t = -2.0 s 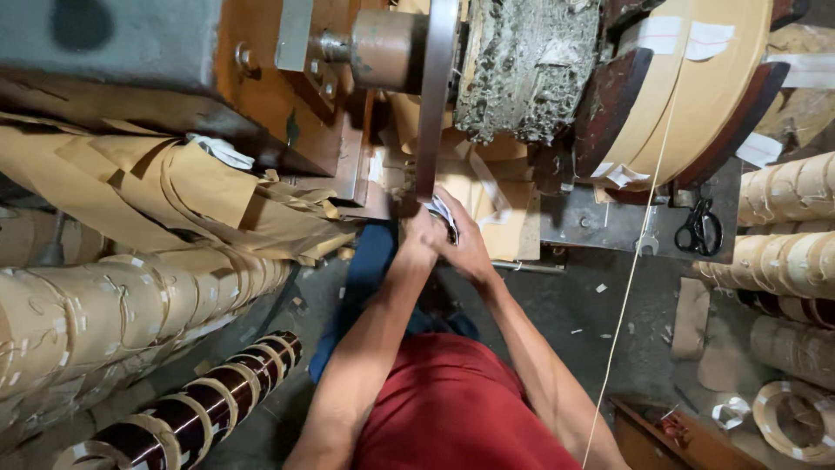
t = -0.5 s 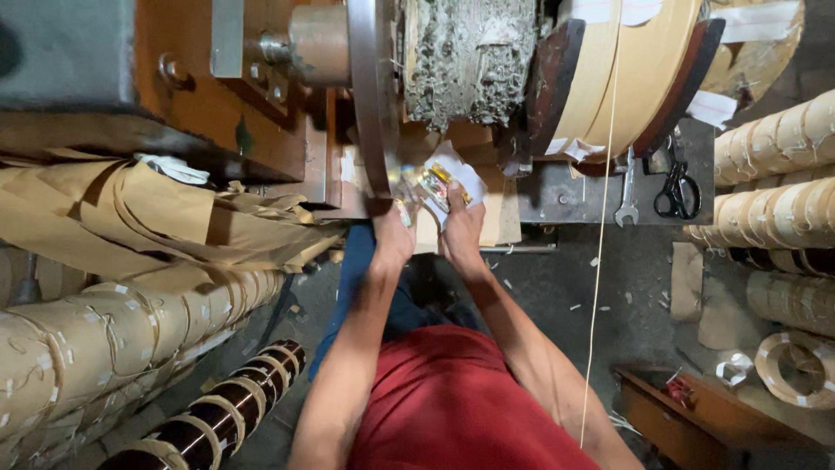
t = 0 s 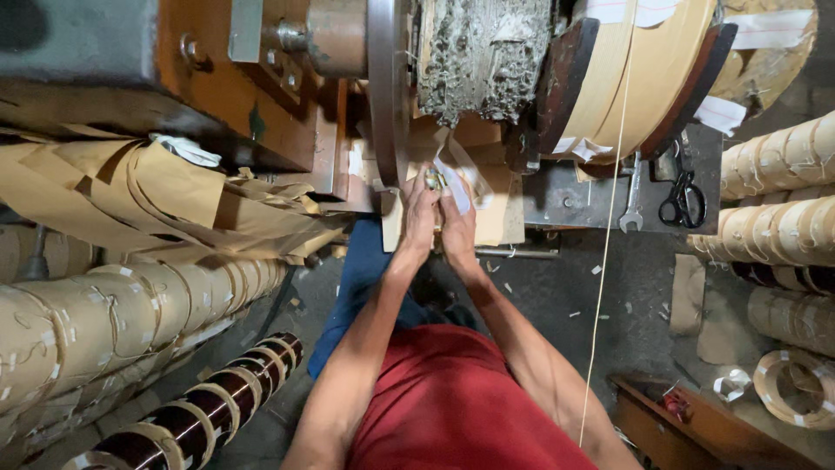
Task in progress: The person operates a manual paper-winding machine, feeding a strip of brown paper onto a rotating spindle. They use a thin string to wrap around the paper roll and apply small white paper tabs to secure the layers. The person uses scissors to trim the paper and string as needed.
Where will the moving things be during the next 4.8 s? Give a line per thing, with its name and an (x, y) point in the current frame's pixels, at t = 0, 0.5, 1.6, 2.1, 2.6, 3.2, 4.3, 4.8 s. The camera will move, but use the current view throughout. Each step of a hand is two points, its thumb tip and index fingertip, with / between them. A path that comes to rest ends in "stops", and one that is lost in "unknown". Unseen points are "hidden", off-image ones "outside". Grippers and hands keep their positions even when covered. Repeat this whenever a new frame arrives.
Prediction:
bundle of white paper and gold wrappers: (446, 184) (457, 203) (459, 247) (428, 262) (384, 278) (316, 279) (320, 293) (296, 298)
left hand: (434, 183)/(430, 164) (381, 251)/(387, 225) (343, 312)/(344, 291) (346, 290)/(346, 268) (331, 320)/(329, 297) (317, 283)/(340, 261) (302, 286)/(320, 276) (290, 285)/(302, 289)
right hand: (445, 188)/(445, 167) (453, 206)/(458, 183) (463, 245)/(447, 232) (435, 264)/(415, 250) (389, 282)/(376, 270) (330, 305)/(325, 280) (342, 316)/(328, 295) (361, 316)/(349, 294)

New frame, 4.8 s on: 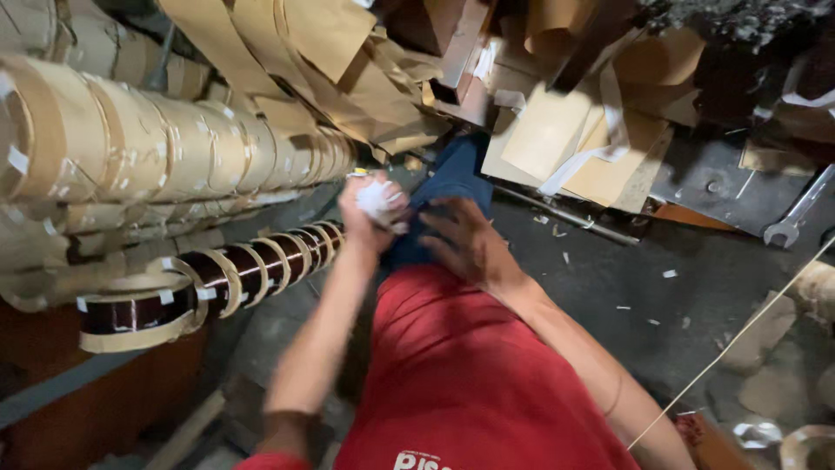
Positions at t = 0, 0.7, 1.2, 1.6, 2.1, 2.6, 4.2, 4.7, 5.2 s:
thin cream string: (737, 337) (737, 337) (737, 337) (778, 217) (773, 261) (756, 237) (658, 247) (661, 235) (669, 235)
left hand: (376, 186)/(385, 194) (408, 240)/(418, 233) (414, 212)/(413, 211) (409, 221)/(412, 213) (408, 227)/(416, 212) (438, 142)/(464, 110) unknown
right hand: (439, 238)/(435, 213) (532, 260)/(522, 256) (563, 244)/(541, 238) (677, 332)/(675, 278) (656, 358)/(659, 309) (637, 325)/(647, 294) (565, 349)/(560, 322) (565, 346)/(559, 321) (576, 349)/(571, 320)

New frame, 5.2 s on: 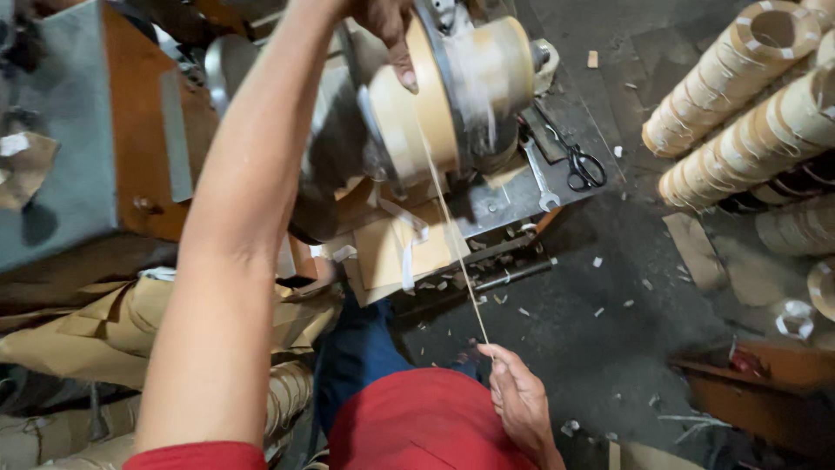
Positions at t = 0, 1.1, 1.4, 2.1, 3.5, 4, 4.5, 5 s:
thin cream string: (458, 255) (467, 233) (471, 236) (474, 231) hidden (477, 205) (476, 203) (476, 193)
spindle with paper-wound coil: (412, 104) (398, 83) (401, 90) (406, 95) (403, 93) (397, 73) (398, 73) (398, 80)
left hand: (384, 83)/(371, 52) (417, 97)/(417, 40) (434, 125)/(427, 70) (269, 79)/(234, 46) (420, 55)/(411, 20) (431, 120)/(432, 71) (426, 115)/(428, 69) (421, 121)/(430, 71)
right hand: (500, 367)/(483, 351) (498, 339)/(489, 322) (500, 337)/(493, 319) (501, 331)/(500, 313) unknown

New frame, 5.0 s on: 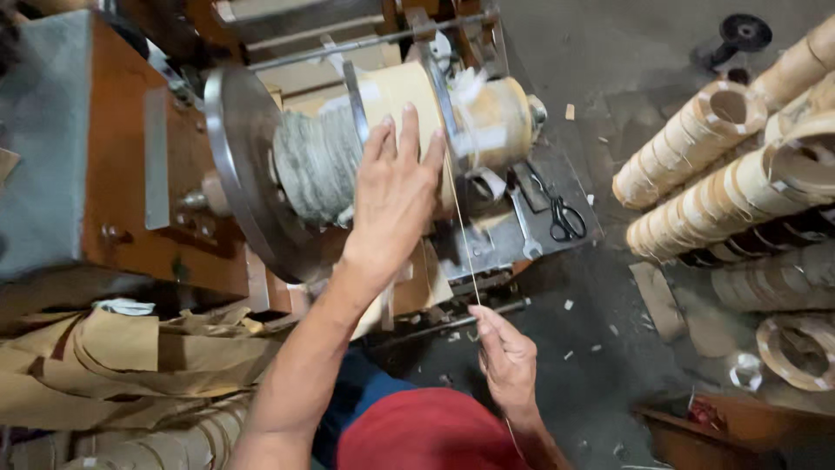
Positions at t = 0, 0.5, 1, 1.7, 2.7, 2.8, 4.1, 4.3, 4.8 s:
thin cream string: (466, 245) (469, 241) (479, 246) (491, 285) stops
spindle with paper-wound coil: (402, 137) (402, 139) (411, 181) (403, 156) stops
long brown paper strip: hidden hidden hidden (407, 281) (412, 289) (412, 291) (437, 340) (429, 247) (435, 245)
white cloth ribbon: (397, 288) (397, 288) (397, 288) (353, 284) hidden hidden hidden hidden hidden
left hand: (419, 175)/(432, 129) (420, 178)/(435, 142) (434, 155)/(448, 138) (335, 270)/(339, 272) (390, 309)/(394, 314) (387, 306)/(389, 307) (422, 268)/(425, 267) (413, 138)/(403, 129) (422, 120)/(401, 108)
right hand: (483, 326)/(470, 312) (487, 323)/(474, 309) (503, 318)/(488, 317) (457, 274)/(461, 259) (431, 328)/(427, 305) (427, 340)/(424, 311) (446, 370)/(441, 352) (460, 361)/(453, 354) (468, 362)/(459, 348)

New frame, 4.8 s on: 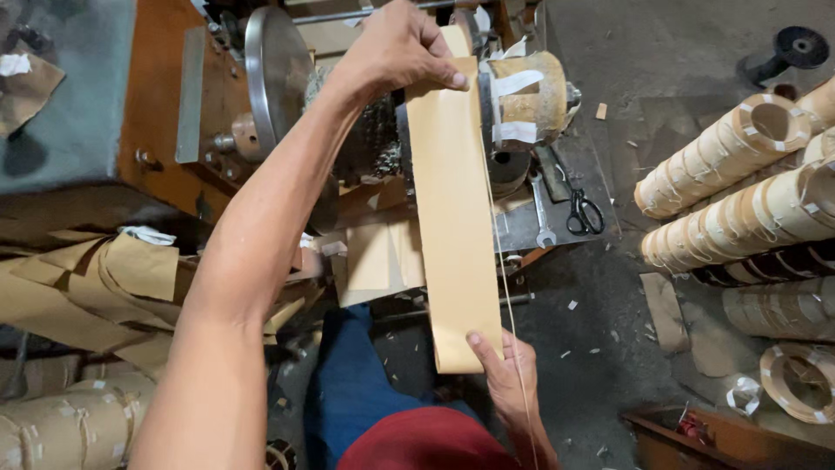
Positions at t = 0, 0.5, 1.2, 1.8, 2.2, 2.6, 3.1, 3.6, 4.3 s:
thin cream string: (502, 274) (502, 274) (511, 227) (508, 268) (500, 259) (496, 239) (494, 208) (494, 192) (513, 336)
long brown paper strip: (454, 215) (454, 228) (452, 197) (450, 188) (464, 244) (458, 212) (455, 180) (456, 179) (447, 123)
left hand: (458, 85)/(438, 70) (462, 86)/(451, 78) (456, 118)/(460, 82) (457, 90)/(466, 56) (460, 88)/(456, 44) (441, 57)/(428, 34) (443, 236)/(444, 245) (442, 244)/(445, 253) (432, 177)/(424, 199)
right hand: (472, 336)/(464, 323) (470, 342)/(472, 315) (545, 334)/(522, 317) (514, 237)/(490, 215) (502, 341)/(495, 352) (499, 294)/(493, 309) (493, 242)/(489, 255) (493, 235)/(495, 249) (483, 181)/(488, 197)

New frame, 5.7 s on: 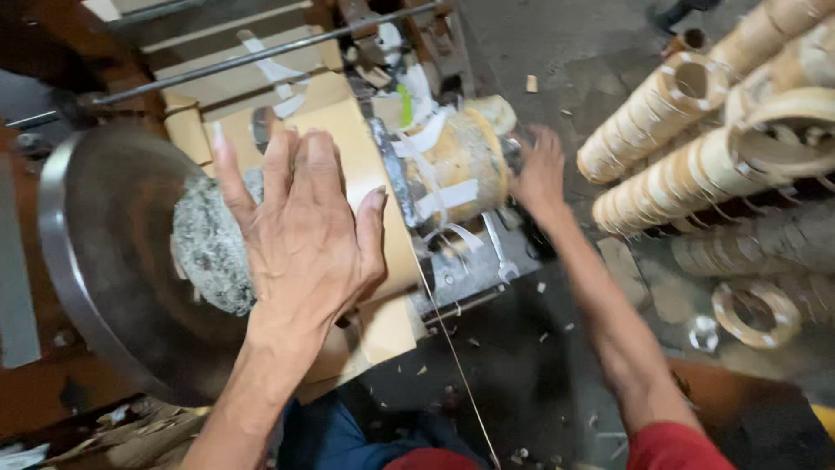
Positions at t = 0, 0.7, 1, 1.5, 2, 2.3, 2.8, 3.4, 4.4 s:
thin cream string: (446, 337) (446, 337) (446, 337) (440, 283) (469, 326) (449, 301) (452, 305) (419, 318) (431, 274)
spindle with paper-wound coil: (346, 196) (353, 203) (365, 199) (351, 199) (354, 203) (352, 207) (352, 202) (344, 217) (345, 188)
long brown paper strip: (359, 196) (359, 202) (369, 210) (365, 207) (366, 201) (350, 191) (348, 185) (341, 181) (329, 156)
left hand: (374, 195)/(316, 132) (324, 152)/(278, 87) (300, 138)/(253, 84) (331, 160)/(337, 123) (360, 240)/(333, 141) (347, 259)/(352, 198) (355, 258)/(356, 205) (363, 254)/(370, 171) (358, 233)/(364, 164)
right hand: (496, 167)/(511, 137) (516, 176)/(526, 157) (339, 135)/(353, 94) (444, 337)/(450, 312) (485, 430)/(476, 419) (488, 437)/(479, 408) (493, 442)/(486, 412) (477, 446)/(465, 410) (474, 386)/(461, 367)

